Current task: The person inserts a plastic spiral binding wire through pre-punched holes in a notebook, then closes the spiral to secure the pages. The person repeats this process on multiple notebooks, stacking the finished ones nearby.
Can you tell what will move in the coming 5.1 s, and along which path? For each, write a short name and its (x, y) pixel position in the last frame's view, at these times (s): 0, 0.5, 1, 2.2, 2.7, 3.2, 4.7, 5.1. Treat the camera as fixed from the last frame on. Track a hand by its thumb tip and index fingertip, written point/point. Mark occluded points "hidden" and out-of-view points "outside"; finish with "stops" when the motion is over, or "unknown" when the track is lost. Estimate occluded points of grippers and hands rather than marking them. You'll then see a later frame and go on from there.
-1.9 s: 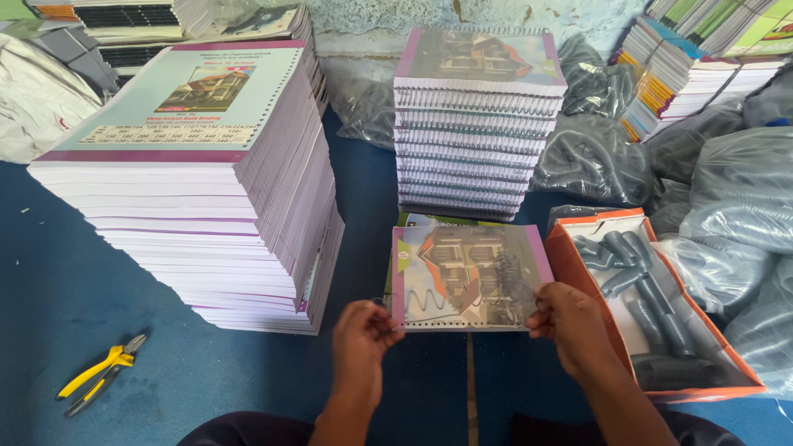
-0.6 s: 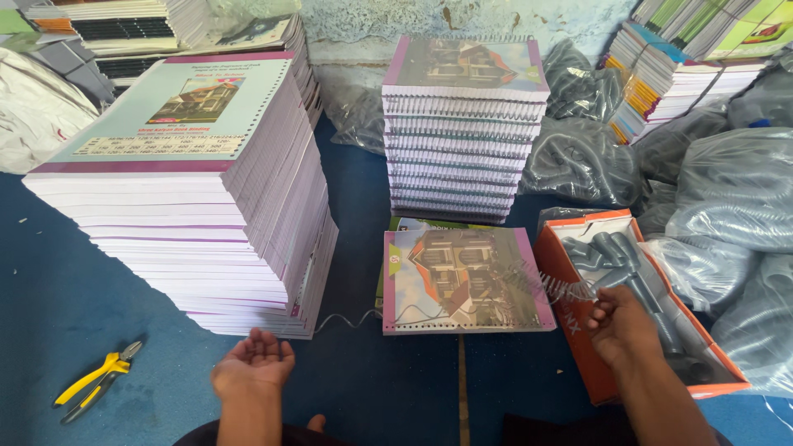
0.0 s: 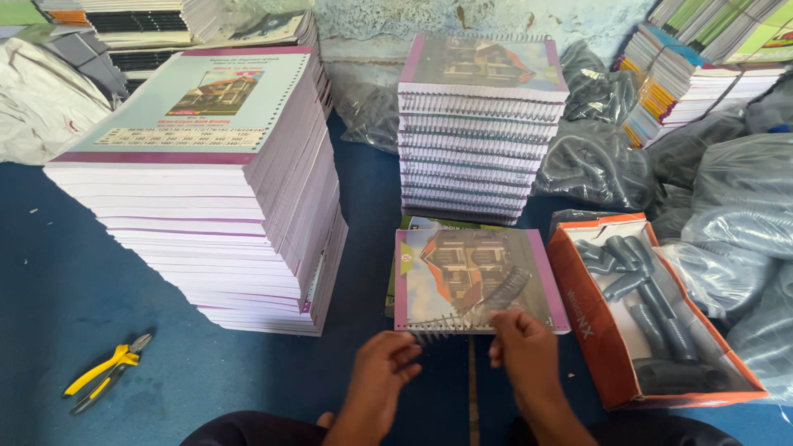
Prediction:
plastic spiral binding coil: (481, 315) (470, 315) (458, 311) (409, 351) (411, 341) (410, 339) (352, 363) (351, 357)
left hand: (403, 336)/(407, 338) (415, 294)/(425, 296) (436, 302)/(440, 307) (428, 358)/(433, 335) (418, 359)/(422, 328) (425, 348)/(422, 335) (391, 324)/(394, 332) (388, 336)/(391, 334)
right hand: (494, 314)/(489, 325) (459, 333)/(456, 337) (474, 339)/(467, 333) (432, 336)/(434, 350) (445, 348)/(438, 347) (457, 340)/(451, 349) (407, 348)/(401, 354) (410, 344)/(402, 353)

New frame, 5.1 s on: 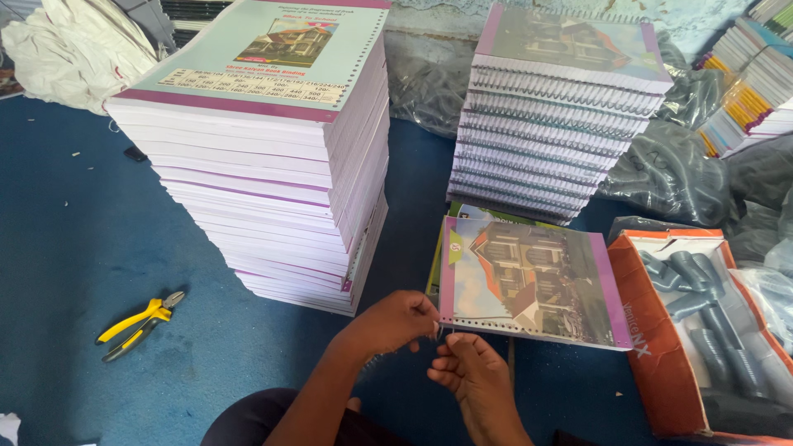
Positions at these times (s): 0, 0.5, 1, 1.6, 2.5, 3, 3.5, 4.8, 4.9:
left hand: (435, 327)/(435, 324) (425, 318)/(427, 319) (436, 307)/(440, 324) (444, 312)/(441, 326) stops
right hand: (454, 337)/(444, 345) (449, 330)/(439, 337) (450, 330)/(438, 340) (445, 331)/(433, 333) (445, 330)/(442, 332) (447, 332)/(441, 336) (446, 328)/(441, 331) stops

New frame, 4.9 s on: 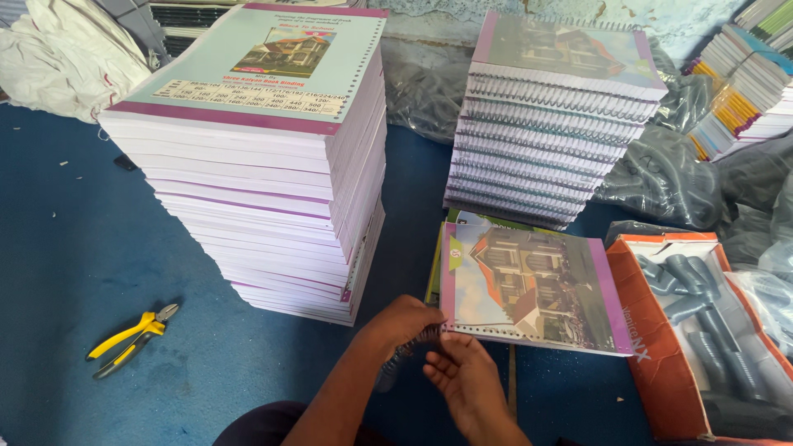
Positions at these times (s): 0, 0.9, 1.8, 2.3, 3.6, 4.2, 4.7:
plastic spiral binding coil: (404, 348) (406, 348) (413, 354) (435, 358) stops
left hand: (443, 313)/(441, 328) (445, 312)/(444, 328) (445, 312)/(445, 326) (446, 315)/(446, 316) (447, 321)/(449, 308) stops
right hand: (448, 334)/(444, 336) (446, 333)/(442, 334) (450, 354)/(447, 358) (487, 367)/(496, 364) (459, 331)/(464, 310) stops

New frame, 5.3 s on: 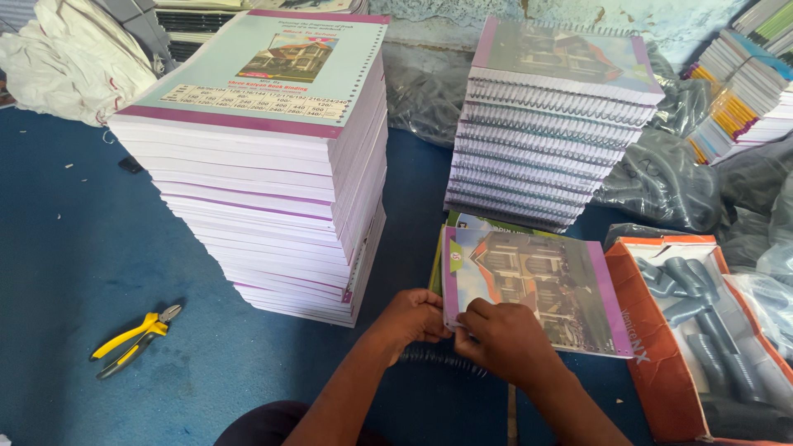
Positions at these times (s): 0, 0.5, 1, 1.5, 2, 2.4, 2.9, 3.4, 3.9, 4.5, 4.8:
purple-edged notebook with house cover: (533, 287) (533, 289) (527, 286) (534, 284) (536, 277) (541, 240) (542, 248) (544, 247) (541, 247) (536, 262) (534, 283)
left hand: (450, 325)/(450, 310) (447, 305)/(451, 316) (452, 299)/(448, 306) (464, 263)/(465, 279) (470, 264)/(471, 262) (461, 243)/(463, 227) (468, 239)/(459, 209) (467, 240)/(464, 223) (465, 246)/(456, 224) (465, 248)/(465, 236) (469, 271)/(465, 263)
right hand: (460, 334)/(463, 325) (510, 314)/(508, 302) (608, 316)/(603, 323) (607, 294)/(603, 310) (607, 284)/(597, 282) (605, 272)/(605, 252) (617, 270)/(612, 255) (606, 268)/(612, 253) (596, 277)/(603, 263) (604, 273)/(598, 261) (596, 284)/(599, 278)

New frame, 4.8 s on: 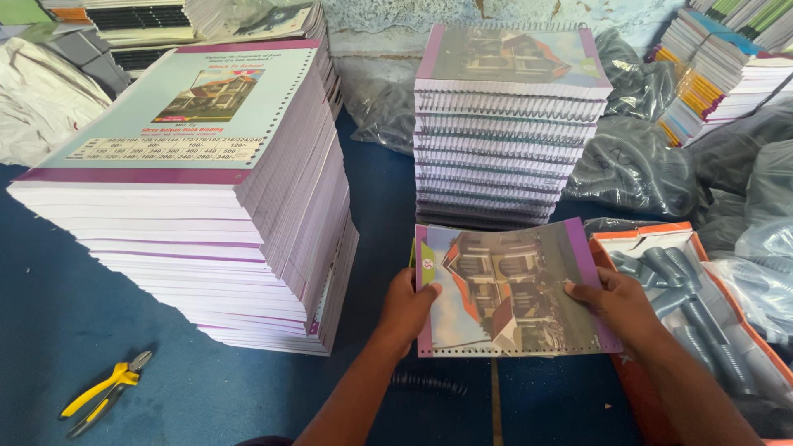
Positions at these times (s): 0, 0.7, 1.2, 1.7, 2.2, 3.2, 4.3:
plastic spiral binding coil: (421, 382) (421, 382) (421, 382) (421, 382) (421, 388) (372, 388) (370, 388)
left hand: (437, 287)/(434, 279) (426, 291)/(418, 288) (397, 279)/(387, 275) (378, 292)/(363, 284) (409, 413)/(401, 373) (402, 362)/(406, 369) (417, 351)/(416, 367)
right hand: (570, 288)/(575, 280) (555, 295)/(567, 279) (564, 286)/(569, 273) (475, 380)/(483, 387) (459, 396)/(457, 396) (429, 376)/(426, 379) (426, 365)/(422, 374)

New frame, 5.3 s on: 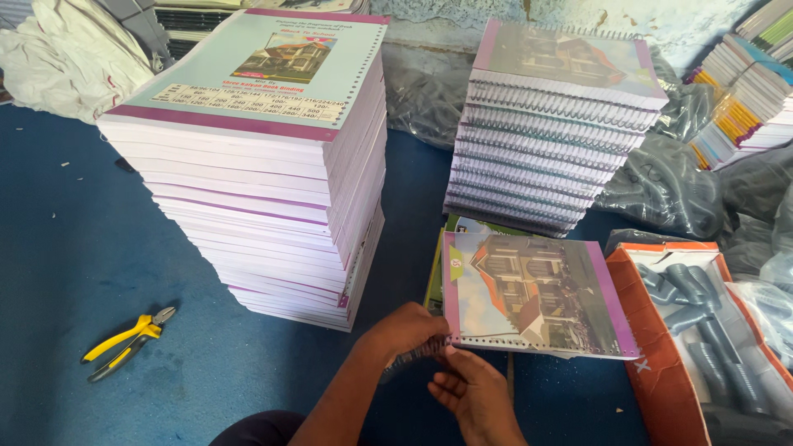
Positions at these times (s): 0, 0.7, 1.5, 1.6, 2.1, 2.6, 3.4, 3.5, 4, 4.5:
left hand: (447, 326)/(445, 341) (449, 329)/(444, 343) (449, 341)/(445, 346) (443, 351)/(439, 326) (443, 342)/(435, 326) (445, 337)/(439, 330) (438, 343)/(433, 345) (440, 351)/(433, 340) stops
right hand: (452, 350)/(444, 356) (458, 344)/(447, 349) (455, 334)/(445, 359) (457, 332)/(445, 359) (450, 351)/(451, 344) (457, 349)/(453, 344) (446, 353)/(442, 353) (446, 351)/(442, 356) (455, 353)/(451, 355) (456, 345)/(455, 352)

